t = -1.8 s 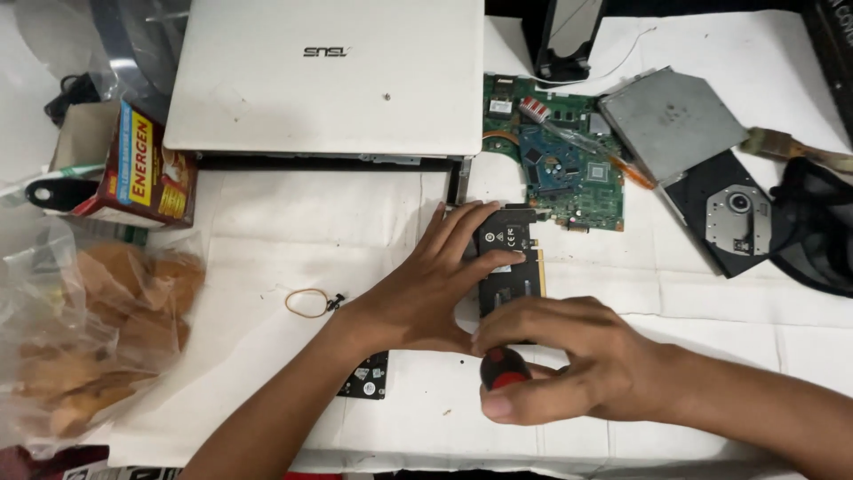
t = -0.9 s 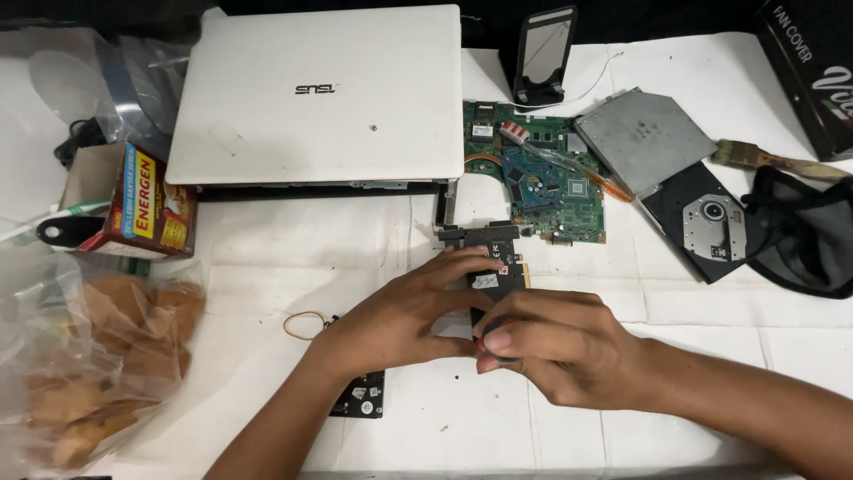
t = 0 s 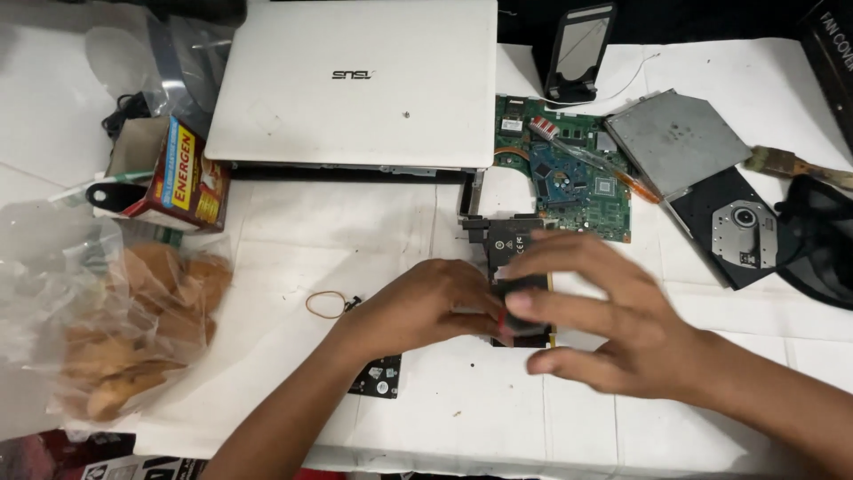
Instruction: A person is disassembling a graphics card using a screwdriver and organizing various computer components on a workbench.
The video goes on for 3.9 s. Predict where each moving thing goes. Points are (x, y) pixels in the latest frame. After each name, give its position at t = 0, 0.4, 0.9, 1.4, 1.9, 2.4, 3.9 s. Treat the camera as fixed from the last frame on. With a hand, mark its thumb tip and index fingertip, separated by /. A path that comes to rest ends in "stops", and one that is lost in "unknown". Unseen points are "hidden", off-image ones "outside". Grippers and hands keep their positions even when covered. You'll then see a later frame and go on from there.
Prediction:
red and black screwdriver: (522, 309) (517, 312) (520, 313) (521, 302) (518, 329) (552, 304) (476, 241)
graphics card: (517, 267) (511, 272) (510, 271) (507, 268) (506, 270) (509, 265) (506, 285)
left hand: (507, 336)/(512, 335) (509, 340)/(496, 337) (505, 339)/(503, 330) (500, 352)/(506, 345) (505, 346)/(513, 342) (506, 351)/(514, 347) (489, 299)/(496, 293)
right hand: (531, 370)/(516, 301) (502, 339)/(525, 292) (498, 350)/(513, 288) (537, 331)/(486, 313) (508, 375)/(483, 293) (522, 337)/(492, 313) (587, 279)/(585, 281)

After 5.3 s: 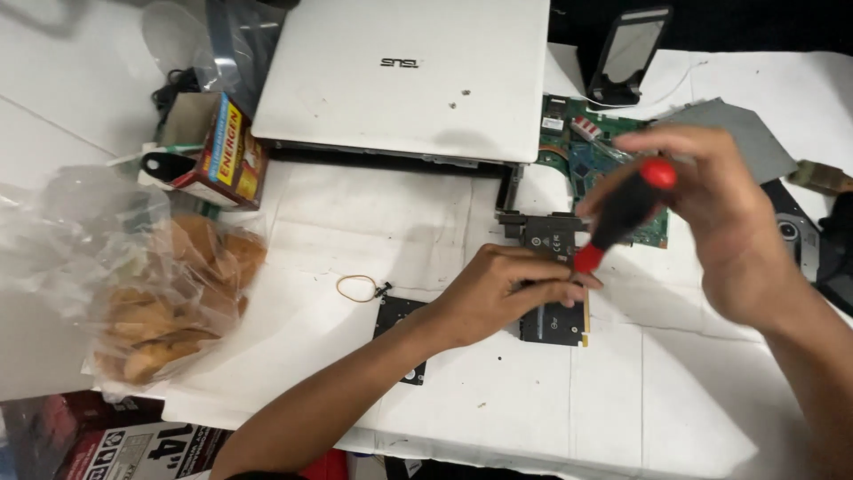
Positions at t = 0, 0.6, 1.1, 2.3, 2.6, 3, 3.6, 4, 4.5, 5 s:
red and black screwdriver: (610, 229) (642, 280) (639, 293) (600, 313) (603, 310) (612, 313) (615, 297) (629, 298) (627, 326) (628, 308)
small silver screw: (467, 92) (467, 92) (467, 92) (411, 233) (422, 235) (473, 90) (454, 105) stops
left hand: (574, 296)/(590, 289) (591, 331)/(612, 324) (588, 340)/(599, 338) (578, 332)/(562, 338) (580, 328)/(568, 338) (578, 333)/(601, 326) (579, 329)/(599, 327) (583, 333)/(596, 336) (583, 337)/(603, 327) (580, 327)/(598, 327)
right hand: (740, 247)/(628, 150) (617, 312)/(632, 244) (623, 323)/(639, 269) (427, 257)/(424, 239) (432, 245)/(439, 235) (483, 87)/(480, 85) (546, 89)/(527, 112) (593, 325)/(646, 287) (612, 361)/(635, 317) (623, 391)/(624, 261)

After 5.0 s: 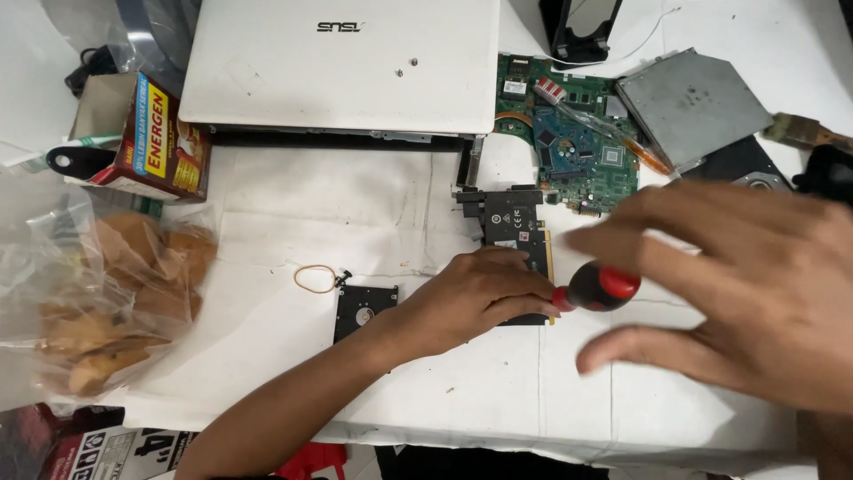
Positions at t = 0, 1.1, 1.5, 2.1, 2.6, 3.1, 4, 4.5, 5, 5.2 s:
red and black screwdriver: (584, 289) (576, 297) (575, 283) (564, 237) stops
left hand: (544, 307)/(564, 305) (552, 316)/(569, 310) (556, 311)/(567, 302) (563, 293)/(557, 289) (546, 275)/(559, 268) (528, 289)/(540, 262) (529, 291)/(541, 266) stops
right hand: (577, 380)/(575, 241) (616, 319)/(557, 271) (565, 344)/(569, 254) (579, 289)/(606, 223) (616, 249)/(607, 214) (547, 313)/(554, 303) (602, 312)/(556, 295) (544, 314)/(567, 296) (565, 316)/(551, 296) (590, 309)/(550, 296)

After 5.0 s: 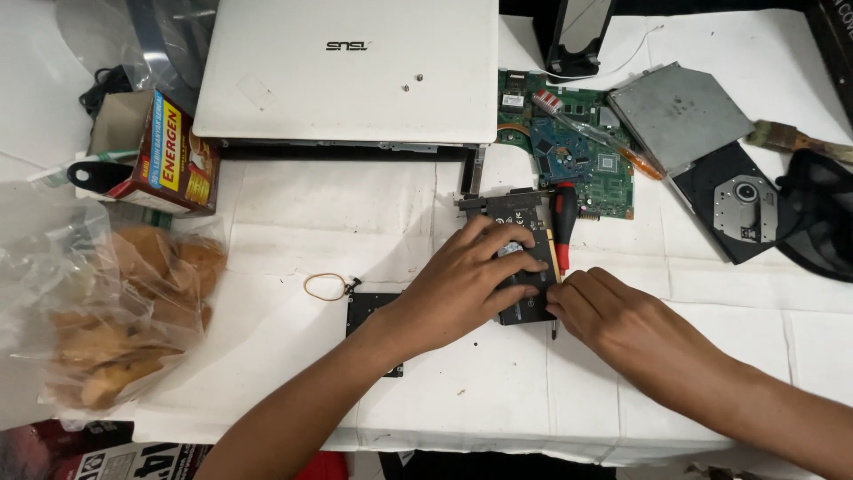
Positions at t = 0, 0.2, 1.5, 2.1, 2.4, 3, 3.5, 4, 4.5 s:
graphics card: (521, 256) (522, 257) (519, 255) (519, 256) (519, 255) (524, 259) (526, 249) (460, 197) (535, 302)
toothbrush with orange handle: (598, 135) (598, 135) (598, 135) (598, 135) (598, 135) hidden hidden (607, 119) (594, 275)
small silver screw: hidden hidden hidden hidden (550, 304) (422, 36) stops
left hand: (531, 292)/(539, 268) (531, 292)/(537, 271) (531, 298)/(532, 277) (530, 297)/(533, 278) (530, 297)/(533, 277) (545, 343)/(551, 238) (504, 278)/(562, 242) (441, 202)/(461, 157) (544, 265)/(560, 244)
right hand: (567, 316)/(553, 297) (591, 308)/(552, 297) (547, 316)/(561, 296) (579, 309)/(551, 299) (556, 310)/(556, 294) (438, 39)/(434, 39) (539, 41)/(530, 37) (637, 146)/(642, 140) (561, 305)/(592, 330)

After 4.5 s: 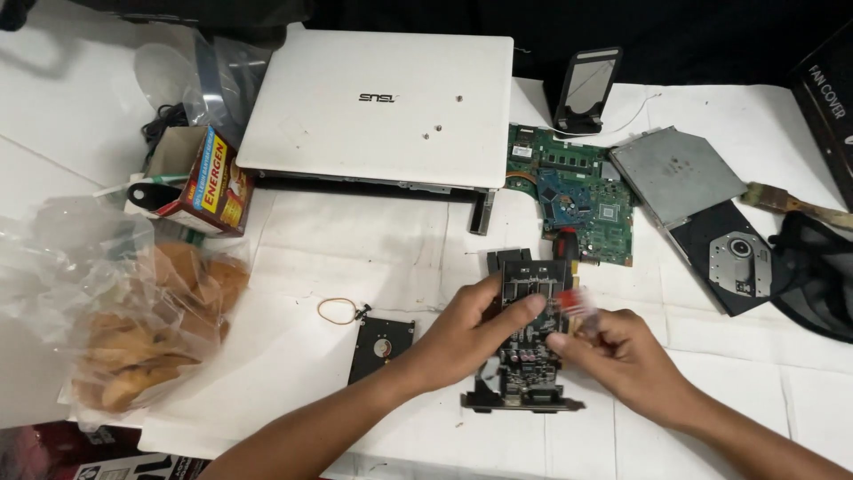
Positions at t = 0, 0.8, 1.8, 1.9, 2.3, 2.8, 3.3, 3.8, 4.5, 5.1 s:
graphics card: (529, 336) (532, 240) (463, 238) (495, 269) (517, 293) (520, 292) (517, 290) (465, 247) (444, 210) (391, 178)
black rectangular heatsink: (507, 260) (507, 260) (507, 260) (507, 260) (507, 260) (507, 260) (507, 260) (507, 260) (499, 347) (493, 365)
toothbrush with orange handle: (589, 317) (576, 261) (552, 141) (545, 138) (538, 136) (565, 119) (460, 83) (624, 172) (529, 378) (395, 368)
black laptop hard drive: (382, 348) (382, 348) (382, 348) (382, 348) (382, 348) (382, 348) (382, 348) (382, 348) (382, 348) (367, 359)
small silver screw: (458, 97) (458, 97) hidden hidden hidden hidden (433, 114) (443, 113) stops
left hand: (537, 301)/(554, 284) (518, 276)/(510, 247) (441, 249)/(445, 240) (473, 282)/(477, 276) (492, 300)/(501, 284) (495, 299)/(501, 287) (490, 297)/(499, 280) (441, 263)/(439, 252) (418, 224)/(418, 210) (367, 203)/(359, 181)
right hand: (556, 343)/(584, 370) (601, 270)/(598, 262) (544, 152)/(531, 134) (531, 149)/(518, 128) (527, 148)/(526, 131) (545, 139)/(544, 122) (439, 119)/(440, 111) (593, 165)/(579, 174) (504, 361)/(506, 326) (375, 421)/(383, 326)

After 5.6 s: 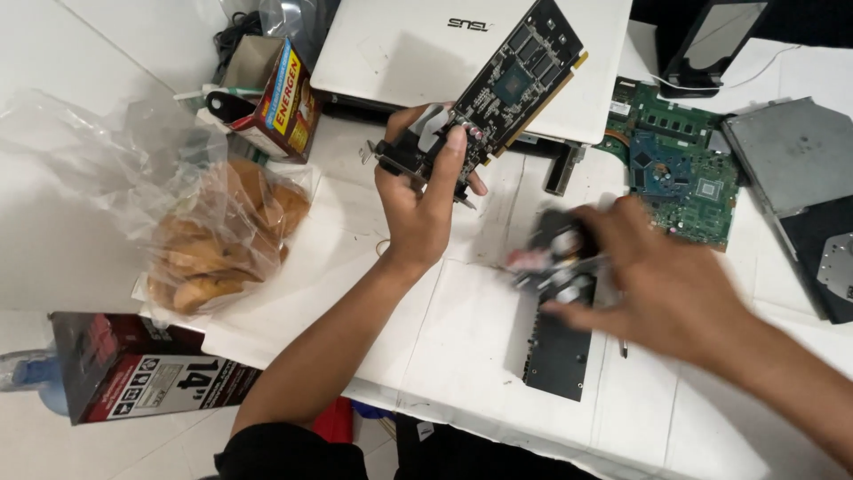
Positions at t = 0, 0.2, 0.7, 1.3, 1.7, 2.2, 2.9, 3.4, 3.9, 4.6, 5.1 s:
graphics card: (490, 104) (509, 117) (445, 98) (491, 115) (554, 173) (556, 174) (598, 204) (579, 198) (586, 213) (577, 217) (585, 244)
black rectangular heatsink: (560, 340) (560, 340) (560, 340) (560, 340) (560, 340) (557, 322) (549, 332) stops
toothbrush with orange handle: (580, 264) (710, 200) (519, 297) (600, 273) (698, 278) (603, 342) (597, 328) (647, 262) (626, 256) (689, 227) (692, 236)
black laptop hard drive: (560, 260) (683, 202) (682, 182) stops
left hand: (457, 136)/(450, 115) (474, 149)/(466, 127) (416, 143)/(395, 120) (465, 144)/(449, 123) (525, 175)/(520, 190) (530, 179)/(525, 176) (572, 208)/(565, 201) (571, 231)/(578, 203) (572, 248)/(574, 227) (571, 245)/(574, 213) (563, 254)/(556, 227)
right hand: (551, 308)/(578, 209) (657, 243)/(717, 166) (529, 269)/(488, 252) (583, 245)/(573, 228) (676, 262)/(683, 238) (561, 358)/(556, 271) (592, 351)/(573, 303) (654, 285)/(663, 260) (657, 286)/(640, 266) (724, 246)/(719, 228) (715, 242)/(722, 228)

